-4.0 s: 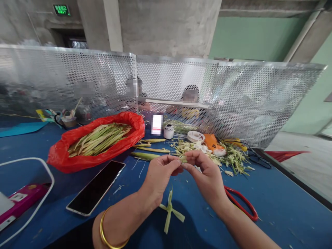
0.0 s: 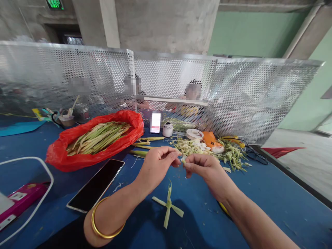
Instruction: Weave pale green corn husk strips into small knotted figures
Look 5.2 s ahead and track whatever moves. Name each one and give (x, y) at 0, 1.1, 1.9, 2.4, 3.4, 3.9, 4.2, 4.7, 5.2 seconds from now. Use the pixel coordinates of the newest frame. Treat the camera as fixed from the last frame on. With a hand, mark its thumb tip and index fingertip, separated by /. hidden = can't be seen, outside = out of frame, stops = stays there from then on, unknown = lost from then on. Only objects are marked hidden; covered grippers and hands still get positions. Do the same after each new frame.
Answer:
cross-shaped corn husk figure: (169, 204) (169, 204) (171, 196) (170, 186) (179, 204) (188, 213) (189, 216) (189, 216) (186, 207)
small folded corn husk piece: (183, 160) (189, 192) (192, 188) (194, 191) (191, 197) (191, 199) (192, 203) (192, 204) (189, 206)
left hand: (180, 152)/(182, 158) (192, 185)/(187, 194) (172, 188)/(168, 197) (165, 182)/(167, 182) (175, 201)/(181, 197) (181, 210)/(182, 207) (181, 201)/(185, 199) (190, 221)/(190, 218) (193, 213)/(197, 220)
right hand: (182, 164)/(185, 170) (189, 186)/(186, 194) (190, 189)/(193, 198) (195, 194)/(192, 201) (190, 198)/(195, 210) (190, 200)/(193, 210) (191, 203)/(196, 213) (193, 204)/(197, 211) (189, 205)/(191, 214)

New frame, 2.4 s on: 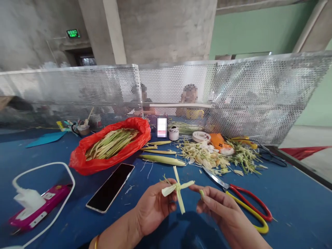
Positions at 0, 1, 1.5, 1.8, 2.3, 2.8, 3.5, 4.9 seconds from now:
cross-shaped corn husk figure: (178, 187) (187, 205) (196, 215) (198, 217) (198, 218) (194, 208) (194, 213) (191, 211)
small folded corn husk piece: (201, 192) (198, 198) (199, 200) (200, 204) (200, 205) (197, 207) hidden hidden
left hand: (173, 184)/(175, 183) (184, 202)/(189, 199) (190, 211)/(191, 208) (189, 203)/(193, 201) (199, 222)/(199, 220) (201, 213)/(206, 221) (200, 219)/(198, 217) (197, 215)/(197, 218)
right hand: (202, 195)/(201, 203) (198, 198)/(203, 211) (197, 200)/(201, 211) (198, 203)/(204, 214) (201, 205)/(205, 212) (197, 206)/(200, 215) (200, 208)/(200, 218) (196, 212)/(192, 222)

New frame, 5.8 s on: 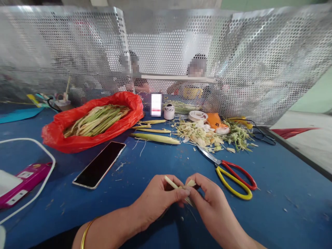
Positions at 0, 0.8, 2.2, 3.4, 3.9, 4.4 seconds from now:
cross-shaped corn husk figure: (184, 190) (183, 189) (179, 194) (178, 193) (164, 170) (160, 162)
left hand: (194, 191)/(188, 194) (188, 190)/(183, 185) (184, 193)/(186, 195) (183, 196)/(186, 199) (168, 167)/(172, 173) (162, 160)/(167, 165)
right hand: (185, 184)/(187, 196) (183, 181)/(187, 193) (188, 187)/(181, 191) (191, 189)/(183, 195) (155, 144)/(151, 146) (133, 142)/(132, 137)

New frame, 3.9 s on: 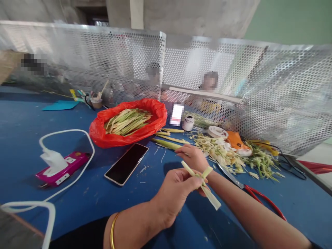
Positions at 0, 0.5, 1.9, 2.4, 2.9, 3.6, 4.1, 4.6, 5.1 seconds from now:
cross-shaped corn husk figure: (201, 181) (194, 172) (218, 190) (211, 183) (207, 179) (208, 182) (217, 194) (228, 203) (227, 199)
thin pale husk thread: (163, 154) (163, 154) hidden (209, 184) (213, 180) (209, 184) hidden hidden hidden
left hand: (205, 179)/(208, 185) (197, 170)/(200, 176) (232, 191)/(227, 192) (220, 181)/(217, 187) (215, 174)/(212, 175) (215, 179)/(212, 183) (227, 198)/(220, 198) (235, 209)/(226, 203) (236, 201)/(228, 199)
right hand: (179, 152)/(174, 153) (155, 146)/(154, 141) (221, 184)/(218, 188) (222, 186)/(220, 189) (227, 181)/(224, 184) (226, 186)/(222, 192) (224, 188)/(219, 194) (226, 191)/(228, 197) (228, 190)/(228, 197)

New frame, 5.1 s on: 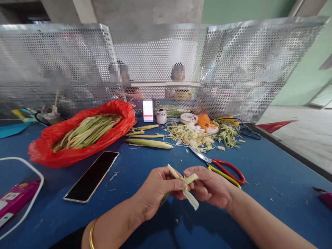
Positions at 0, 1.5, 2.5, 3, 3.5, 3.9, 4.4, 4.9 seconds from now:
cross-shaped corn husk figure: (185, 183) (185, 184) (174, 169) (173, 171) (175, 172) (186, 188) (180, 177) (175, 175)
thin pale husk thread: hidden hidden (179, 169) (181, 169) (184, 168) (186, 177) hidden hidden
left hand: (190, 183)/(187, 182) (186, 185)/(183, 185) (178, 168)/(176, 168) (180, 171)/(177, 172) (180, 171)/(176, 169) (193, 190)/(186, 185) (185, 178)/(180, 178) (179, 176)/(177, 178)
right hand: (185, 174)/(188, 180) (188, 174)/(188, 180) (183, 172)/(185, 179) (183, 176)/(179, 183) (192, 164)/(189, 171) (184, 165)/(186, 172) (182, 176)/(183, 181) (183, 178)/(178, 185)

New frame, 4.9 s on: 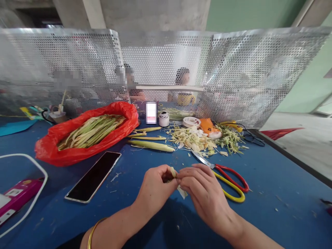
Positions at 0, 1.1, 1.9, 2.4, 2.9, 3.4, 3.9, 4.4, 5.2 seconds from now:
cross-shaped corn husk figure: (177, 179) (181, 180) (179, 180) (184, 189) (188, 189) (175, 175) (177, 176) (177, 187) (171, 205)
left hand: (181, 180)/(179, 182) (185, 181)/(186, 180) (183, 179)/(184, 179) (189, 193)/(185, 189) (190, 193)/(192, 186) (179, 175)/(179, 173) (179, 178)/(182, 178) (165, 187)/(170, 193) (158, 197)/(162, 200)
right hand: (185, 183)/(180, 189) (180, 178)/(184, 186) (184, 182)/(185, 192) (188, 174)/(190, 183) (185, 177)/(188, 182) (186, 183)/(181, 190) (183, 183)/(182, 194) (182, 186)/(182, 197) (181, 198)/(179, 208)

